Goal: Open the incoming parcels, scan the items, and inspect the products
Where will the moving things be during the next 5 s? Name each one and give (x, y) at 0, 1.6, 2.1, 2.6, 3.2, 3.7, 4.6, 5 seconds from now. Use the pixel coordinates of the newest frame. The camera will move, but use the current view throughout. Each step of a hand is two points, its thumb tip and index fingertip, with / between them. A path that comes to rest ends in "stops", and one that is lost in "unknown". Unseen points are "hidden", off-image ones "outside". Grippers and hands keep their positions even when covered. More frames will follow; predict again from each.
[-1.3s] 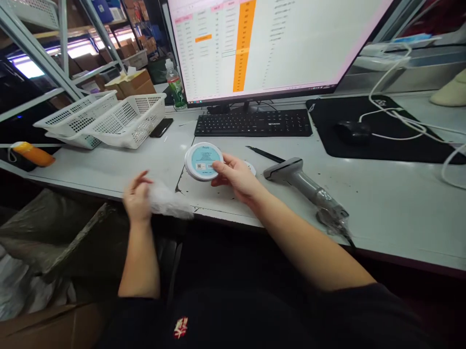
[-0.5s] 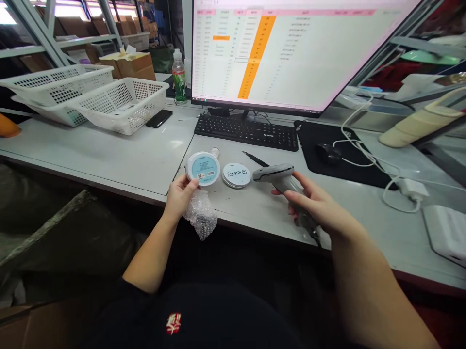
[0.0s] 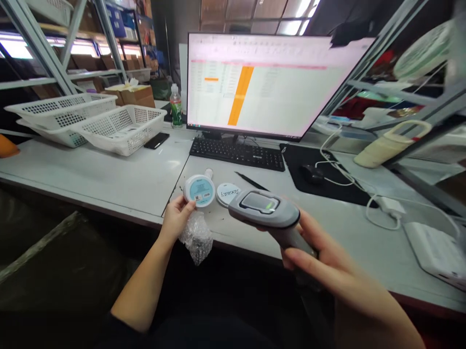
round white tin with blue label: (199, 191) (233, 200) (224, 197) (191, 212) (199, 226) stops
white tin lid with beauty logo: hidden hidden (225, 184) (192, 207) (200, 222) stops
grey barcode scanner: (280, 225) (291, 208) stops
right hand: (283, 240)/(275, 196) (225, 200)/(231, 192) (227, 202)/(229, 190) (193, 224)/(184, 220) (199, 247)/(201, 201) (204, 236)/(198, 231) (204, 235)/(198, 233) (204, 235)/(204, 237)

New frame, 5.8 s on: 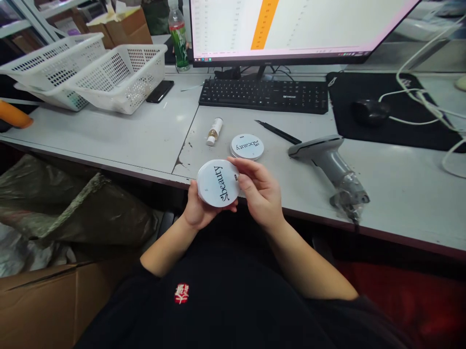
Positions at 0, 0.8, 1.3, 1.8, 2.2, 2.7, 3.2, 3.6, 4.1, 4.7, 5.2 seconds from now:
round white tin with blue label: (217, 186) (220, 185) (218, 206) (219, 201) (206, 187) (203, 186) (212, 195) (205, 183) (199, 184) (212, 193) (218, 201)
white tin lid with beauty logo: (218, 183) (228, 185) (221, 203) (224, 200) (248, 161) (233, 174) stops
white cloth pouch with logo: hidden hidden hidden hidden (206, 186) (204, 186) (215, 197) (212, 210) (213, 209) (212, 192) (219, 201)
left hand: (197, 175)/(226, 170) (210, 183)/(224, 167) (208, 173)/(234, 186) (206, 176)/(228, 184) (186, 167)/(227, 183) (178, 171)/(215, 173) (192, 192)/(219, 179) (178, 178)/(212, 178) (173, 177)/(208, 167) (188, 181)/(224, 182) (196, 178)/(230, 190)
right hand: (237, 180)/(230, 158) (222, 203)/(211, 164) (225, 217)/(200, 197) (223, 221)/(202, 186) (236, 189)/(247, 150) (232, 183)/(234, 172) (222, 185)/(223, 188) (230, 230)/(229, 239) (229, 230)/(219, 241) (222, 184)/(212, 177) (222, 210)/(208, 184)

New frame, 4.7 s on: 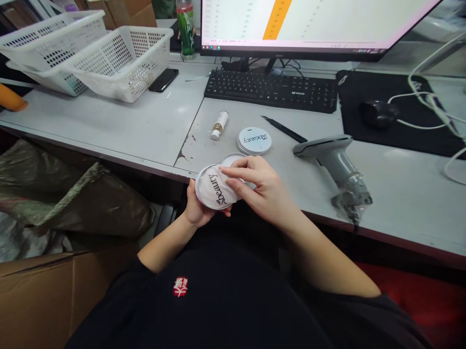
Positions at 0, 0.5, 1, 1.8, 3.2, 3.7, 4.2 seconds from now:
round white tin with blue label: (216, 188) (221, 196) (208, 186) (194, 178) (232, 200) (240, 201) (243, 201)
white tin lid with beauty logo: (232, 160) (232, 160) (243, 166) (224, 163) (240, 197) (256, 191) (247, 197)
white cloth pouch with logo: (216, 187) (222, 197) (208, 186) (194, 177) hidden (240, 199) hidden
left hand: (192, 175)/(228, 177) (200, 172)/(233, 186) (188, 168)/(227, 176) (169, 167)/(209, 169) (215, 170)/(249, 195) (223, 171)/(260, 207) (221, 168)/(259, 208)
right hand: (228, 179)/(217, 172) (225, 205)/(212, 179) (237, 180)/(237, 153) (217, 178)/(226, 141) (235, 215)/(213, 186) (263, 211)/(236, 176) (248, 217)/(224, 190)

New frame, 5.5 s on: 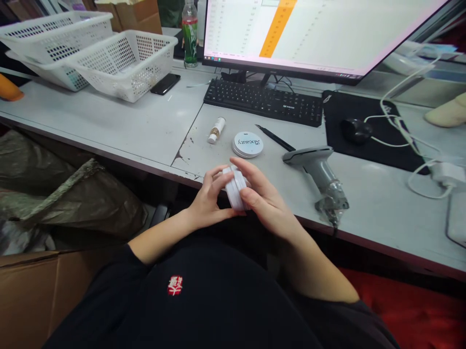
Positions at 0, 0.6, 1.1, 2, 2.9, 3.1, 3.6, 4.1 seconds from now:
left hand: (245, 216)/(231, 166) (240, 214)/(231, 163) (240, 211)/(227, 159) (240, 217)/(230, 166) (208, 180)/(233, 182) (222, 196)/(229, 172) (222, 185)/(236, 175) unknown
right hand: (240, 190)/(230, 159) (256, 196)/(238, 159) (239, 201)/(232, 168) (246, 194)/(225, 170) (225, 226)/(233, 157) (218, 214)/(234, 151) (239, 195)/(233, 159) (226, 220)/(219, 166)

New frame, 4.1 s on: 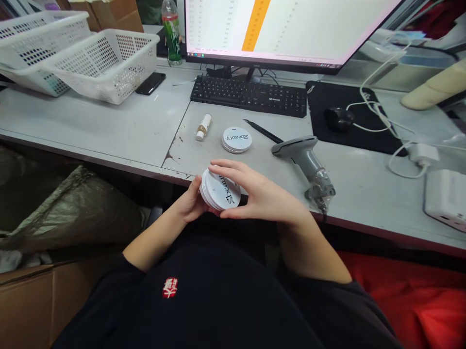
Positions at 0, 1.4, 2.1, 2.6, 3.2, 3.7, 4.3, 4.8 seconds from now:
round white tin with blue label: hidden (214, 168) (192, 157) stops
white tin lid with beauty logo: (221, 187) (213, 152) (192, 154) stops
round white tin with blue label: (237, 142) (238, 140) (211, 173) (211, 178) (215, 184) (212, 173) (213, 178) (218, 193)
white tin lid with beauty logo: (237, 138) (239, 137) (215, 168) (215, 174) (221, 184) (219, 173) (218, 175) (222, 190)
right hand: (218, 218)/(207, 164) (229, 151)/(235, 125) (203, 198)/(213, 130) (202, 206)/(211, 141) (205, 201)/(207, 160) (207, 200)/(211, 150) (211, 203)/(203, 162) (230, 200)/(204, 198)

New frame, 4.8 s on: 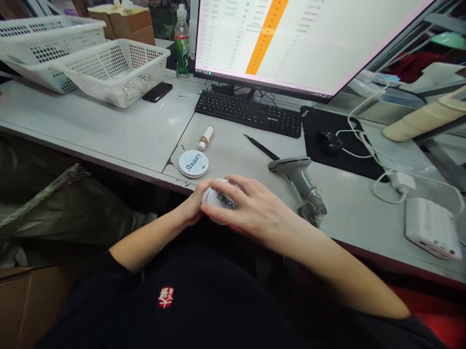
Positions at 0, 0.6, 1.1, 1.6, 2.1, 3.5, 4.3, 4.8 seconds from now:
round white tin with blue label: (218, 203) (212, 201) (220, 200) (221, 201) (225, 194) (202, 190) (212, 200) (215, 205)
white tin lid with beauty logo: (221, 200) (254, 175) (242, 171) stops
white cloth pouch with logo: hidden (212, 201) (223, 201) (228, 204) hidden (222, 204) (214, 199) (217, 205)
left hand: (212, 174)/(231, 186) (201, 173)/(235, 201) (207, 182)/(228, 189) (213, 200)/(223, 180) (224, 215)/(217, 177) (188, 184)/(211, 175) (199, 189)/(220, 190) (201, 189)/(224, 195)
right hand: (229, 211)/(203, 207) (250, 188)/(262, 161) (236, 189)/(235, 186) (228, 187)/(226, 188) (226, 190)/(224, 189) (230, 233)/(229, 236) (228, 194)/(216, 185) (225, 212)/(218, 193)

